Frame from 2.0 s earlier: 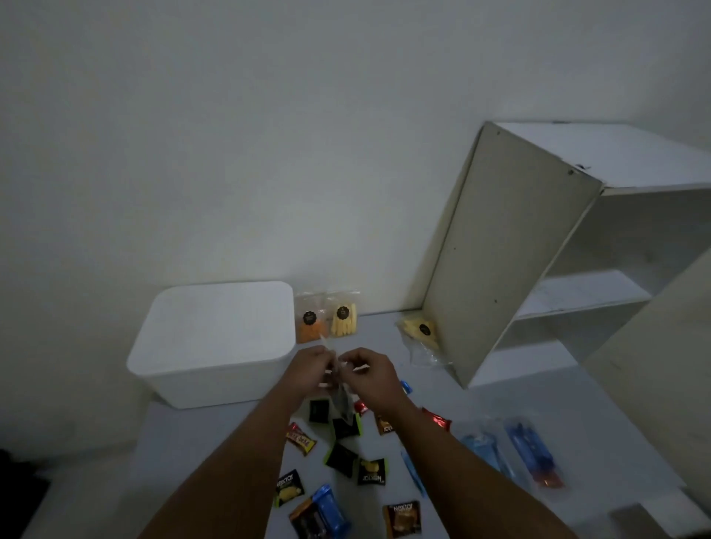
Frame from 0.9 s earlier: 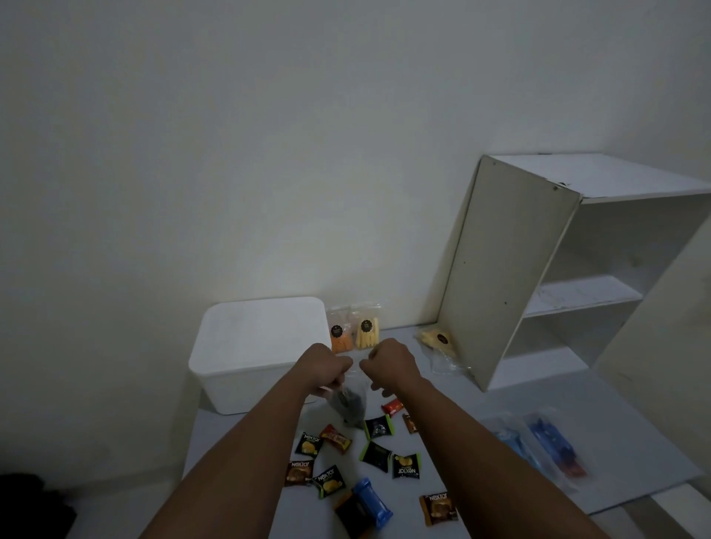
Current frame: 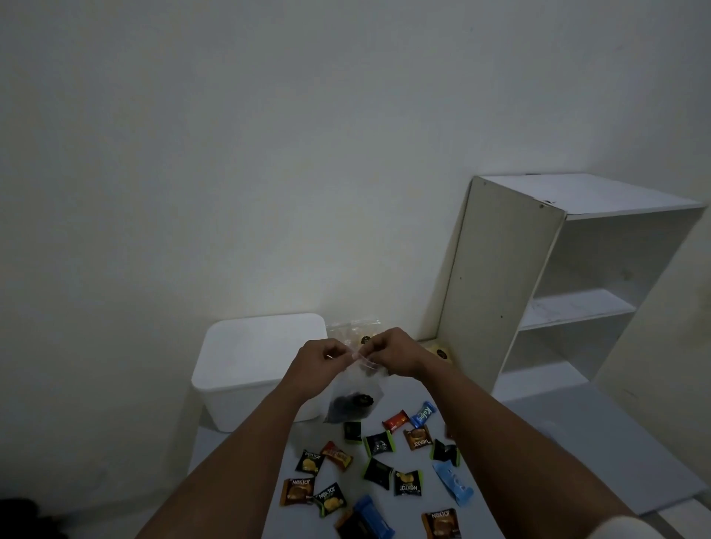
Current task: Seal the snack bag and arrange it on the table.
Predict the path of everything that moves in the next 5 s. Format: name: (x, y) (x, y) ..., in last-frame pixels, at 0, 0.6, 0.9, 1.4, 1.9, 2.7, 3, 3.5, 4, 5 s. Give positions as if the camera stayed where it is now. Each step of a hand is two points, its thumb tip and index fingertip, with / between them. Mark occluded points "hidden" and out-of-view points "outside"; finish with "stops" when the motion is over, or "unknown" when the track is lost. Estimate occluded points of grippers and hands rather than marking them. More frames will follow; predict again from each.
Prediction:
clear bag of dark snacks: (353, 391) (352, 390) (347, 378) (343, 387) (343, 389) (340, 384) (337, 380) (338, 375) (340, 375) (363, 387)
left hand: (356, 355)/(355, 359) (343, 344)/(344, 355) (337, 345)/(339, 353) (333, 351)/(336, 356) (337, 349)/(336, 357) (333, 349)/(336, 353) (330, 345)/(330, 351) (329, 339)/(329, 344) (327, 338)/(328, 342) (355, 348)/(361, 351)
right hand: (369, 360)/(360, 359) (357, 348)/(359, 342) (353, 349)/(353, 353) (348, 350)/(352, 357) (346, 352)/(351, 356) (350, 350)/(352, 354) (353, 350)/(356, 353) (356, 344)/(360, 351) (366, 338)/(362, 342) (371, 352)/(376, 361)

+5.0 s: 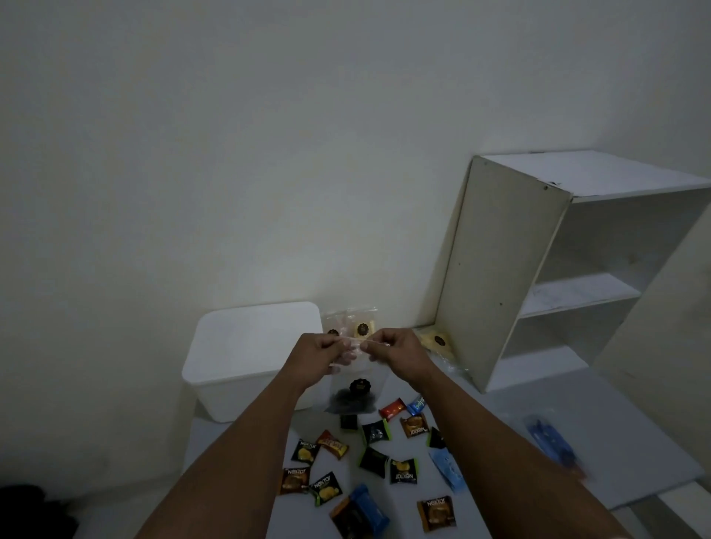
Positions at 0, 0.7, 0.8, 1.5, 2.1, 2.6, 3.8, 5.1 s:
clear bag of dark snacks: (357, 380) (414, 344) (419, 334) (399, 312) (391, 311) stops
clear bag of pale yellow puffs: (438, 345) (438, 345) (438, 345) (438, 345) (438, 345) (446, 367) (391, 372) (338, 377)
left hand: (347, 342)/(353, 344) (394, 324)/(398, 326) (400, 324)/(399, 323) (381, 322)/(386, 321) (415, 345)/(415, 353) (444, 355)/(440, 364) (368, 371)/(359, 349) (341, 328)/(339, 337)
right hand: (364, 346)/(370, 354) (430, 336)/(427, 337) (434, 329)/(431, 329) (407, 310)/(405, 307) (445, 332)/(437, 321) (459, 374)/(457, 367) (421, 368)/(407, 361) (359, 324)/(357, 332)

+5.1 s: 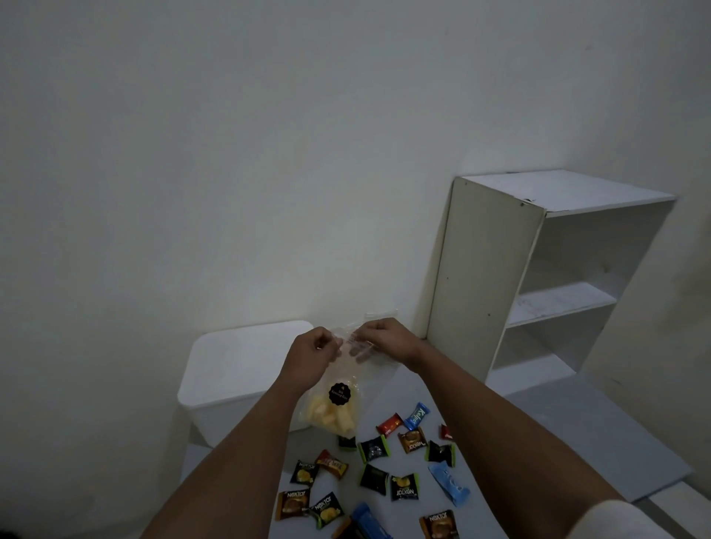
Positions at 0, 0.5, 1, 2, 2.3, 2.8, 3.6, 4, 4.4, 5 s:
clear bag of pale yellow puffs: (337, 391) (347, 396) (347, 398) (354, 395) (352, 383) (348, 380) (342, 370) (339, 370) (340, 373) (341, 378)
left hand: (338, 342)/(336, 351) (336, 336)/(337, 346) (335, 337)/(336, 350) (331, 343)/(332, 353) (333, 342)/(337, 348) (337, 336)/(337, 340) (327, 328)/(327, 332) (324, 328)/(326, 331) (329, 331)/(331, 334) (325, 336)/(331, 343)
right hand: (356, 337)/(353, 345) (352, 339)/(355, 342) (354, 342)/(355, 347) (355, 350)/(362, 356) (355, 347)/(359, 352) (356, 338)/(359, 343) (364, 326)/(361, 333) (364, 325)/(366, 332) (358, 330)/(358, 334) (348, 336)/(350, 341)

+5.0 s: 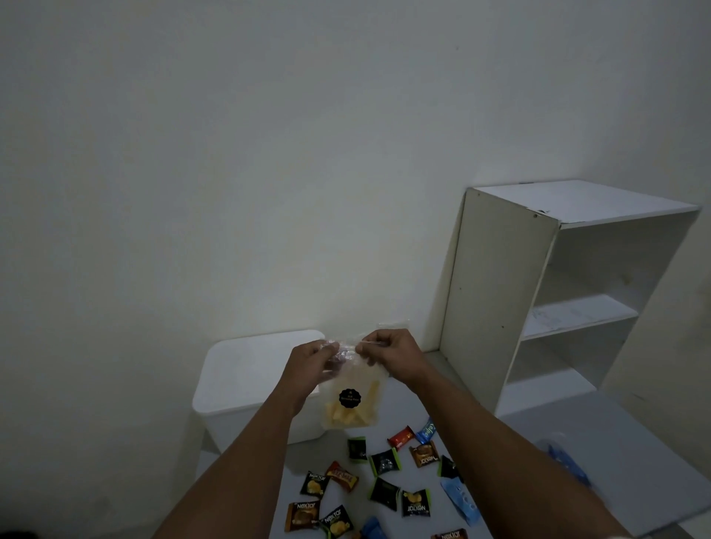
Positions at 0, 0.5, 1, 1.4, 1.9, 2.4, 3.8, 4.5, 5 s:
clear bag of pale yellow puffs: (351, 391) (346, 389) (344, 385) (356, 381) (348, 401) (375, 391) (439, 359) (424, 345) (423, 347)
left hand: (337, 347)/(342, 354) (332, 341)/(338, 355) (330, 338)/(337, 351) (318, 332)/(311, 344) (343, 355)/(351, 360) (376, 363)/(382, 375) (427, 334)/(429, 336) (431, 343)/(416, 340) (429, 356)/(421, 352)
right hand: (359, 348)/(361, 352) (367, 345)/(368, 352) (373, 347)/(373, 353) (374, 342)/(372, 347) (357, 356)/(356, 359) (387, 364)/(387, 371) (457, 331)/(453, 335) (439, 335)/(442, 334) (428, 347)/(442, 340)

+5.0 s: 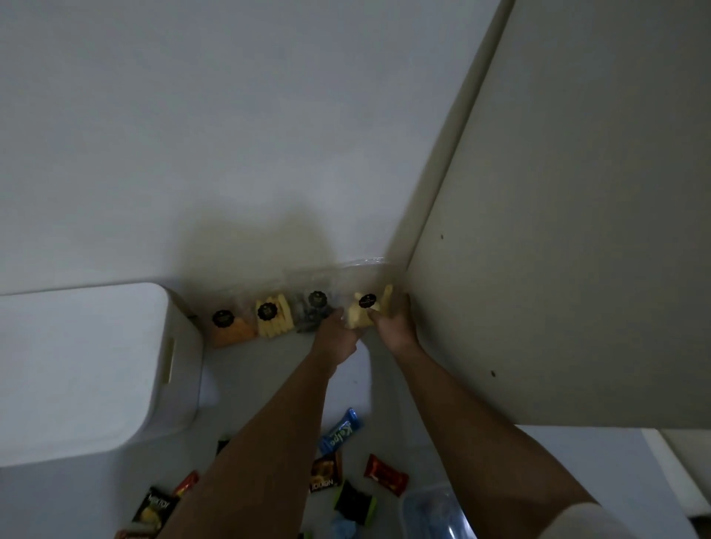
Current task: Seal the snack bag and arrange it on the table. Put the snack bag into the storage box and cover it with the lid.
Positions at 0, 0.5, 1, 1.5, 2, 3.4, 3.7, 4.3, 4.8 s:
white plastic box lid: (61, 369) (61, 369) (61, 369) (61, 369) (65, 360) (32, 365) (9, 361) outside (214, 388)
left hand: (363, 333)/(355, 315) (328, 377)/(317, 355) (254, 425)/(255, 401) outside outside outside outside outside (43, 415)/(29, 445)
right hand: (368, 311)/(400, 291) (376, 366)/(403, 344) (324, 412)/(350, 380) (141, 393)/(188, 354) (92, 405)/(139, 372) (69, 392)/(94, 356) (43, 388)/(50, 359) (43, 391)/(44, 373) (307, 441)/(301, 453)

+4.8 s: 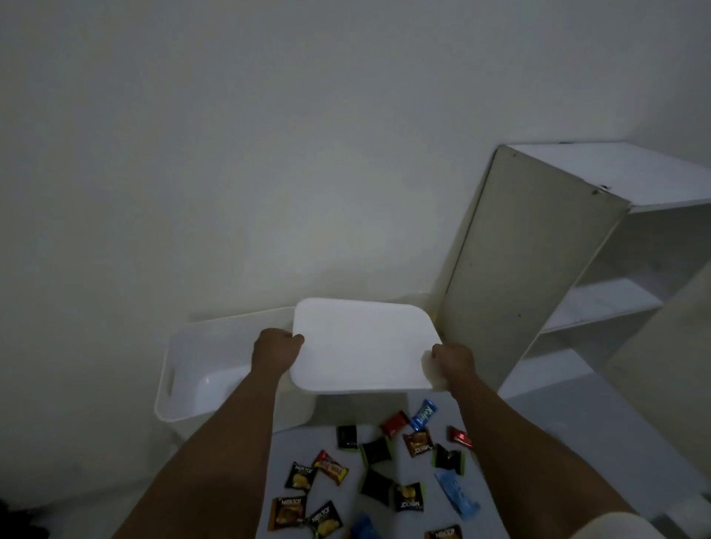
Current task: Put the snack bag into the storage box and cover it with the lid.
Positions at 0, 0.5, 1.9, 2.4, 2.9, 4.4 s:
white plastic box lid: (367, 346) (417, 397) (412, 382) stops
clear bag of orange snacks: (331, 340) (331, 340) (331, 340) (332, 336) (334, 336) (214, 353)
clear bag of yellow sticks: (359, 331) (359, 331) (359, 331) (361, 328) (356, 333) (251, 345)
left hand: (299, 341)/(296, 355) (379, 396)/(362, 402) (363, 351)/(345, 347) (349, 337)/(333, 337) (331, 342)/(329, 347) (201, 363)/(210, 361)
right hand: (435, 356)/(435, 361) (491, 384)/(485, 392) (389, 333)/(389, 334) (357, 329)/(367, 331) (366, 332)/(367, 332) (276, 341)/(273, 347)

